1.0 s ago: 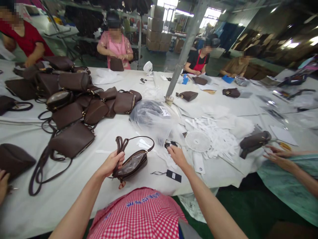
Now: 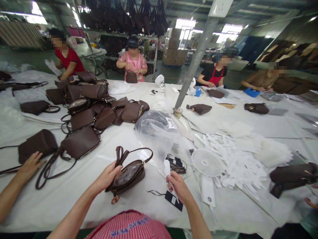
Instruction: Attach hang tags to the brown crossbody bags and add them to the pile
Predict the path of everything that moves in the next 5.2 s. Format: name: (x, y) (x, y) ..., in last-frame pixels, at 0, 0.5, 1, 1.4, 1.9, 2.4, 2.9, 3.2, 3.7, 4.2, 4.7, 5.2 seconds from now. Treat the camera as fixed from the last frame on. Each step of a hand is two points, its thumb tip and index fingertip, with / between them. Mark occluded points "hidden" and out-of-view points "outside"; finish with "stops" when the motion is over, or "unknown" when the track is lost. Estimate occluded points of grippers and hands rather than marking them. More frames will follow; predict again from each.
brown crossbody bag: (128, 176) (119, 186) (117, 187) (118, 187) (116, 188) (117, 187) (118, 188) (117, 190) (119, 187) (119, 187) (120, 185) (121, 183)
white paper strip: (168, 173) (151, 179) (130, 187) (130, 189) (131, 190) (130, 186) (125, 173) (123, 175) (126, 166) (125, 173) (126, 172) (128, 166)
left hand: (124, 166)/(121, 170) (127, 176)/(133, 165) (128, 176)/(131, 161) (124, 176)/(115, 155) (124, 178)/(122, 156) (124, 169)/(126, 160) (120, 168)/(125, 169) (123, 173)/(127, 174) (121, 170)/(124, 177) (121, 169)/(127, 171) (121, 168)/(124, 166) (122, 171)/(126, 169)
right hand: (167, 175)/(169, 179) (126, 176)/(128, 179) (123, 169)/(125, 171) (119, 172)/(120, 170) (120, 179)/(120, 175) (121, 164)/(127, 168) (124, 175)/(127, 171) (119, 186)/(119, 172) (124, 168)/(127, 170) (123, 170)/(127, 176) stops

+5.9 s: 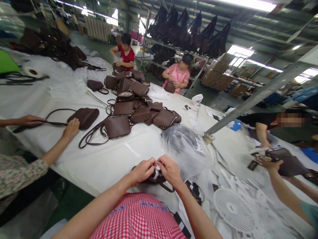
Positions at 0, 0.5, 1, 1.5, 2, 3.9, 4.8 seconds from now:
brown crossbody bag: (152, 177) (149, 177) (147, 173) (151, 171) (151, 171) (155, 173) (161, 170)
white paper strip: (157, 170) (160, 163) (155, 159) (157, 153) (151, 158) hidden hidden
left hand: (154, 169)/(156, 169) (156, 181)/(162, 181) (152, 169)/(160, 158) (148, 173)/(154, 170) (154, 173)/(155, 175) (152, 177)/(152, 177) (158, 180)/(163, 180)
right hand: (160, 160)/(159, 164) (158, 154)/(159, 159) (154, 173)/(156, 169) (156, 163)/(156, 163) (153, 165)/(153, 166) (154, 178)/(153, 178) (166, 167)/(166, 168)

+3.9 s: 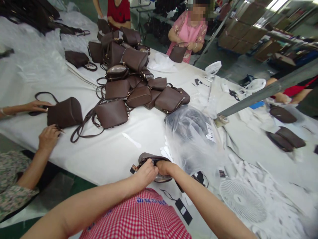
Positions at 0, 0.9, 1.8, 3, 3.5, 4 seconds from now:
brown crossbody bag: (156, 168) (163, 170) (161, 170) (155, 175) (157, 175) (157, 180)
left hand: (153, 173)/(153, 172) (159, 180)/(165, 179) (154, 155)/(159, 156) (164, 186)/(161, 186) (170, 191)/(168, 193) (163, 174)/(162, 179)
right hand: (155, 172)/(154, 172) (169, 170)/(169, 170) (169, 179)/(171, 166) (167, 195)/(168, 184) (161, 183)/(161, 178) unknown

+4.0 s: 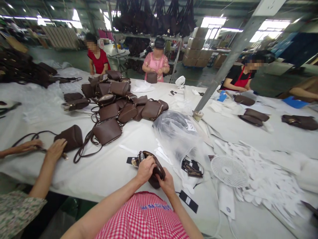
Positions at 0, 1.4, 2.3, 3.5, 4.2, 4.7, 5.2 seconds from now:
brown crossbody bag: (152, 169) (157, 173) (156, 172) (168, 173) (170, 174) stops
left hand: (155, 163)/(155, 167) (152, 160)/(152, 163) (148, 167)/(152, 162) (159, 179)/(159, 173) (160, 181)/(160, 175) stops

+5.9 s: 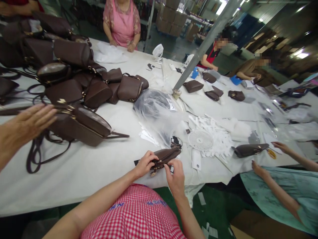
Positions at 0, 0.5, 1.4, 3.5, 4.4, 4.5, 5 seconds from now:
brown crossbody bag: (164, 157) (164, 157) (164, 157) (236, 111) stops
brown crossbody bag: (88, 126) (88, 126) (88, 126) (113, 125) (134, 161) (137, 160) (145, 156)
left hand: (153, 163)/(159, 160) (153, 164)/(158, 164) (151, 169)/(154, 156) (113, 129)/(102, 130) (106, 167)/(106, 162) (113, 166)/(114, 160) (125, 164)/(129, 158)
right hand: (165, 164)/(165, 164) (166, 163)/(162, 164) (153, 165)/(151, 170) (164, 148)/(162, 141) (147, 156)/(141, 153) (146, 158)/(142, 150) (177, 148)/(172, 144)

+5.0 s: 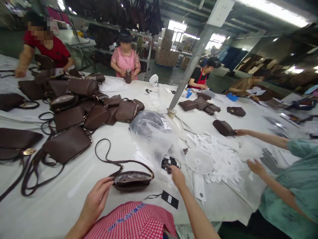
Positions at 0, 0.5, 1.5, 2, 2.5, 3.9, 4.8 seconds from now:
brown crossbody bag: (132, 181) (137, 176) (128, 185) (125, 187) (131, 185) (129, 189) (123, 188)
black hang tag: (170, 167) (175, 166) (162, 206) (126, 207) (119, 166) hidden hidden
left hand: (108, 190)/(115, 183) (118, 180)/(123, 175) (131, 207)/(130, 215) (110, 197)/(114, 204) (109, 190)/(111, 177) (108, 188)/(109, 180) (98, 183)/(97, 180)
right hand: (174, 172)/(169, 167) (183, 168)/(180, 169) (156, 196)/(162, 203) (120, 199)/(121, 205) (118, 166)/(119, 168) (114, 179)/(114, 179) (104, 182)/(104, 185)

